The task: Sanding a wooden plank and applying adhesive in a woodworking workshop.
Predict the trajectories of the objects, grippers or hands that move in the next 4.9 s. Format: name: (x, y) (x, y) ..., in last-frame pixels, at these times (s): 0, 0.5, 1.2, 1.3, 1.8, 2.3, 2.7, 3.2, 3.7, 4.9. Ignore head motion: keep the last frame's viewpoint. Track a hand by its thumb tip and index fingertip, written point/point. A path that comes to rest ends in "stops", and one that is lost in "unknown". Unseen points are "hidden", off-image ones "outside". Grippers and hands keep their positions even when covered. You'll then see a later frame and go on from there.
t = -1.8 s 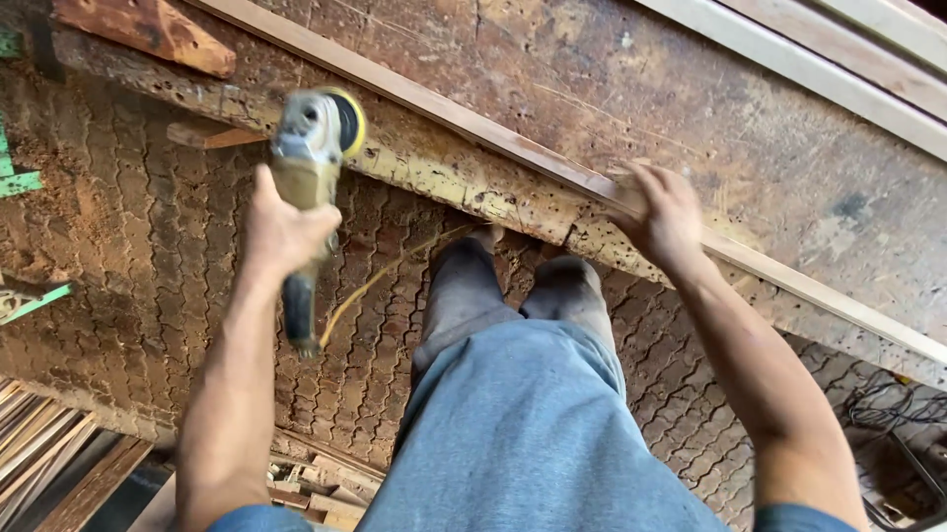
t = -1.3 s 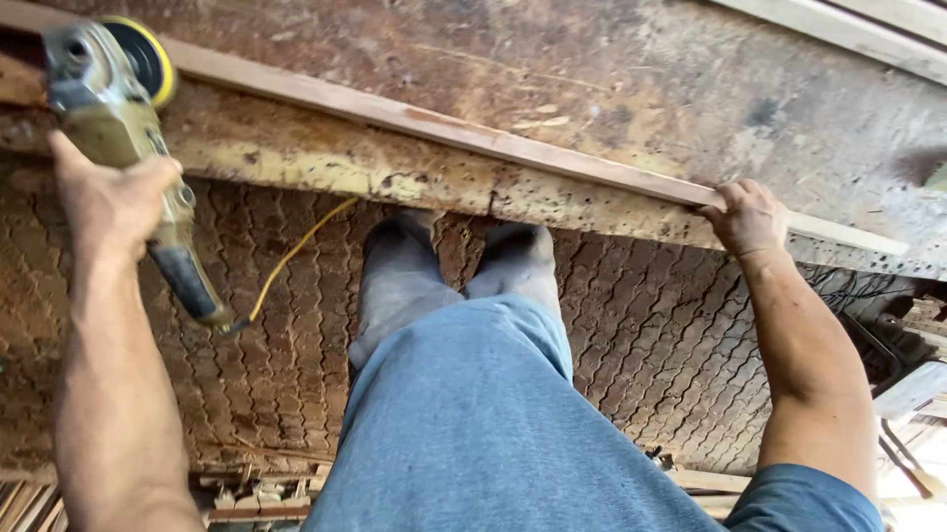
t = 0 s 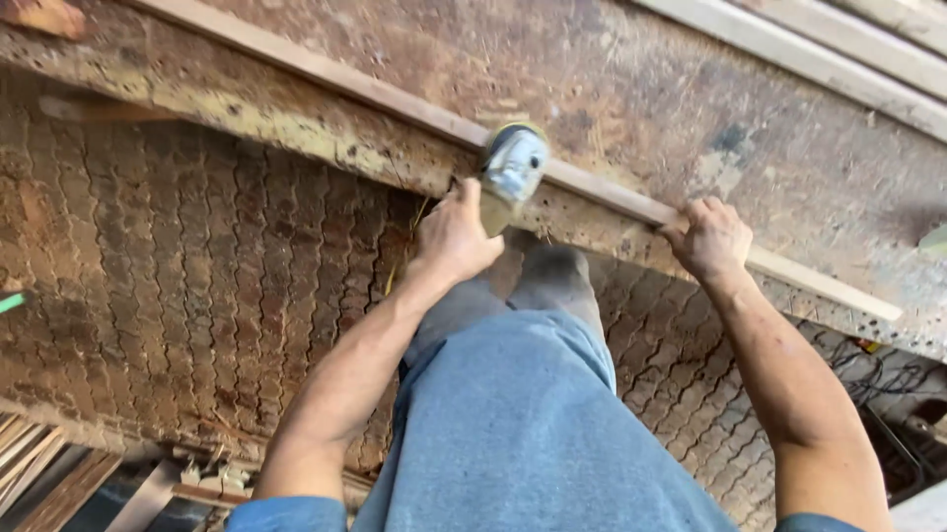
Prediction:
angle grinder with yellow sanding disc: (500, 195) (248, 121) (498, 219) (551, 238) (420, 197) (449, 211) (670, 283) (732, 302) (705, 301) (874, 352)
long thin wooden strip: (555, 170) (502, 149) (554, 169) (588, 181) (534, 166) (547, 172) (617, 198) (681, 224) (686, 231) (745, 251)
left hand: (495, 239)/(476, 188) (271, 154)/(232, 103) (495, 264)/(464, 214) (535, 285)/(511, 236) (437, 232)/(405, 193) (468, 240)/(425, 196) (673, 321)/(641, 275) (737, 340)/(706, 303) (718, 334)/(685, 297) (868, 393)/(848, 354)
right hand: (658, 233)/(685, 217) (662, 235)/(689, 222) (662, 234)/(688, 215) (663, 235)/(688, 217) (765, 288)/(802, 260) (802, 293)/(829, 282) (803, 293)/(834, 282) (854, 310)/(888, 296) (891, 317)/(890, 315) (907, 318)/(891, 314)

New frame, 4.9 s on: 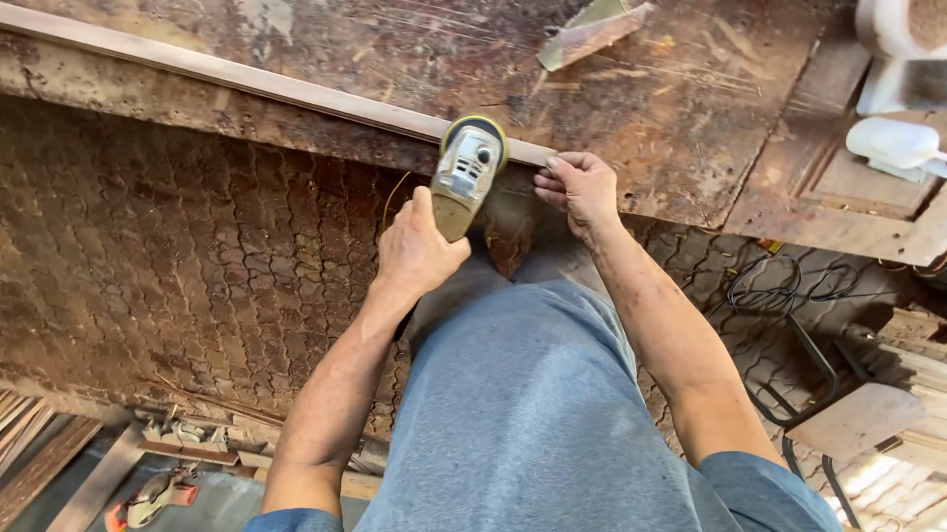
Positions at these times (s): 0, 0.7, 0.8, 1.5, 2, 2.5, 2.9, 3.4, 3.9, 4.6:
angle grinder with yellow sanding disc: (460, 192) (248, 158) (300, 171) (379, 175) (14, 142) (68, 274) (64, 297) outside outside outside
long thin wooden strip: (281, 87) (314, 97) (279, 84) (299, 89) (272, 63) (90, 35) (108, 8) outside outside outside
left hand: (461, 243)/(429, 198) (274, 189)/(229, 151) (317, 210)/(277, 167) (382, 229)/(344, 178) (43, 164)/outside (76, 271)/(60, 255) (77, 298)/(65, 287) (2, 269)/outside outside outside
right hand: (554, 158)/(552, 159) (550, 154)/(556, 160) (553, 152)/(555, 159) (551, 149)/(557, 154) (558, 146)/(573, 151) (354, 137)/(367, 94) (405, 96)/(412, 87) (284, 66)/(292, 46) (78, 6)/outside (86, 3)/outside

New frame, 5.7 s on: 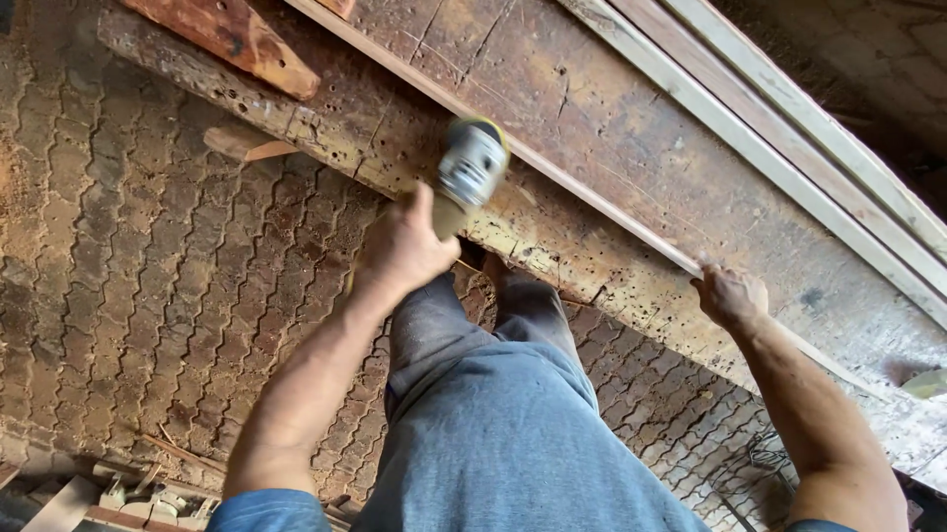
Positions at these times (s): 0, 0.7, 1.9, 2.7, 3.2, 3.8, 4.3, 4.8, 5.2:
angle grinder with yellow sanding disc: (463, 189) (248, 72) (648, 299) (542, 257) (711, 345) (709, 367) (656, 358) (723, 397) (807, 431)
long thin wooden strip: (592, 198) (559, 183) (615, 219) (631, 240) (689, 266) (712, 280) (699, 300) (731, 323) (755, 341)
left hand: (448, 236)/(430, 191) (261, 120)/(230, 74) (627, 339)/(620, 300) (554, 288)/(520, 240) (700, 383)/(685, 347) (712, 393)/(693, 359) (664, 374)/(646, 349) (724, 414)/(714, 392) (793, 462)/(788, 433)
right hand: (694, 282)/(708, 275) (699, 280)/(710, 277) (698, 288)/(709, 270) (825, 369)/(833, 365) (819, 365)/(838, 372) (871, 396)/(869, 386) (857, 416)/(857, 409) stops

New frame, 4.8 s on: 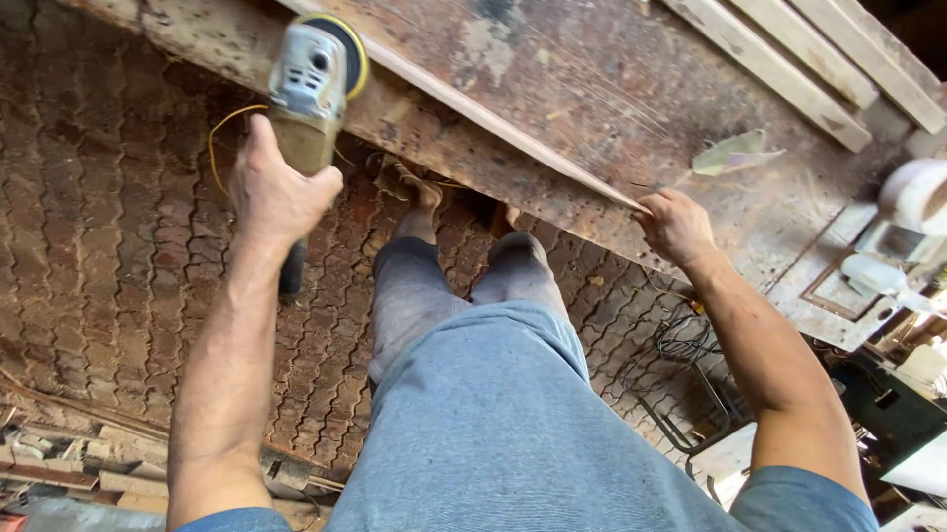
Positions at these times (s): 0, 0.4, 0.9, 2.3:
angle grinder with yellow sanding disc: (305, 136) (512, 213) (439, 173) (285, 343)
long thin wooden strip: (466, 106) (467, 109) (472, 113) (386, 56)
left hand: (322, 168)/(280, 124) (497, 260)/(479, 216) (437, 225)/(409, 189) (318, 346)/(260, 329)

